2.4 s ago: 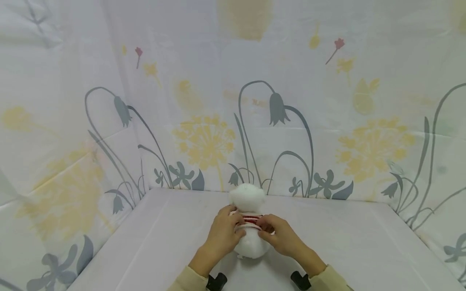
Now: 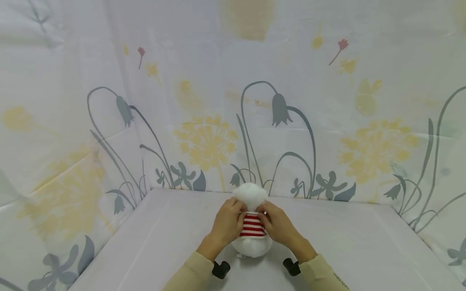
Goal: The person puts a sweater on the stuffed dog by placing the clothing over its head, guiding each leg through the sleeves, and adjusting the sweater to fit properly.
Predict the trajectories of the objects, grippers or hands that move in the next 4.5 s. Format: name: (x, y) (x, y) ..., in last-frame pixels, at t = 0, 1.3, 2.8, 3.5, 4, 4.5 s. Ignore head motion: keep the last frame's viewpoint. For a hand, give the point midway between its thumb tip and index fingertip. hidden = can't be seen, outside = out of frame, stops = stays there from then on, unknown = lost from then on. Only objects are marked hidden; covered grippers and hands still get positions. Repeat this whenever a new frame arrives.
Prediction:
white stuffed dog: (252, 220) (253, 227) (256, 228) (257, 228) (253, 229) (253, 229)
red and white striped sweater: (252, 225) (253, 235) (253, 235) (253, 235) (245, 237) (247, 244)
left hand: (247, 212) (250, 232) (247, 231) (256, 225) (255, 220) (253, 221)
right hand: (259, 214) (264, 235) (264, 231) (270, 212) (264, 225) (270, 212)

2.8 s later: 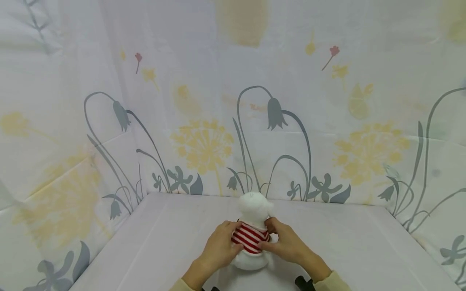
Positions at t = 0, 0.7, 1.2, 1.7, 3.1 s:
red and white striped sweater: (250, 238) (250, 237) (242, 239) (244, 246) (239, 244)
left hand: (244, 233) (253, 228) (252, 222) (250, 223) (244, 223)
right hand: (261, 233) (267, 214) (261, 227) (266, 214) (262, 222)

